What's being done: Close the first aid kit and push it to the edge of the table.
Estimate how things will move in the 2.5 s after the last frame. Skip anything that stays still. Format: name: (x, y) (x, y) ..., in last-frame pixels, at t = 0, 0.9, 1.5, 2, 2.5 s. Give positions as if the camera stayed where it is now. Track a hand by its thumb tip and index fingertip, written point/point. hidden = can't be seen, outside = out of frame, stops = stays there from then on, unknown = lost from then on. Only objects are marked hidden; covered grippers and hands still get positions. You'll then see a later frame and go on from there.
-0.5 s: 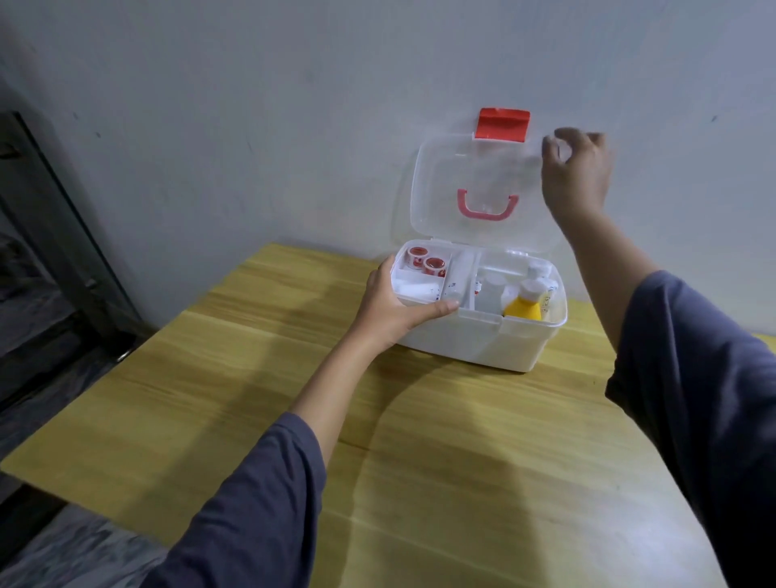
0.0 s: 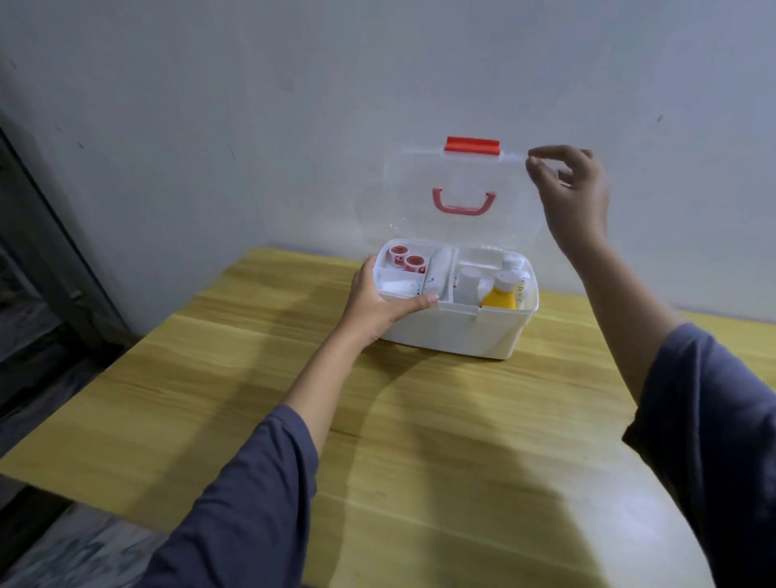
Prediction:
translucent first aid kit with red latch: (452, 297) (458, 296) (459, 295) (511, 288) (543, 277)
left hand: (442, 299)/(395, 257) (411, 285)/(381, 256) (417, 286)/(382, 255) (474, 269)/(438, 236) (509, 260)/(471, 229)
right hand: (529, 162)/(526, 157) (488, 272)/(493, 255) (484, 308)/(519, 252) (558, 294)/(596, 253) (590, 279)/(628, 245)

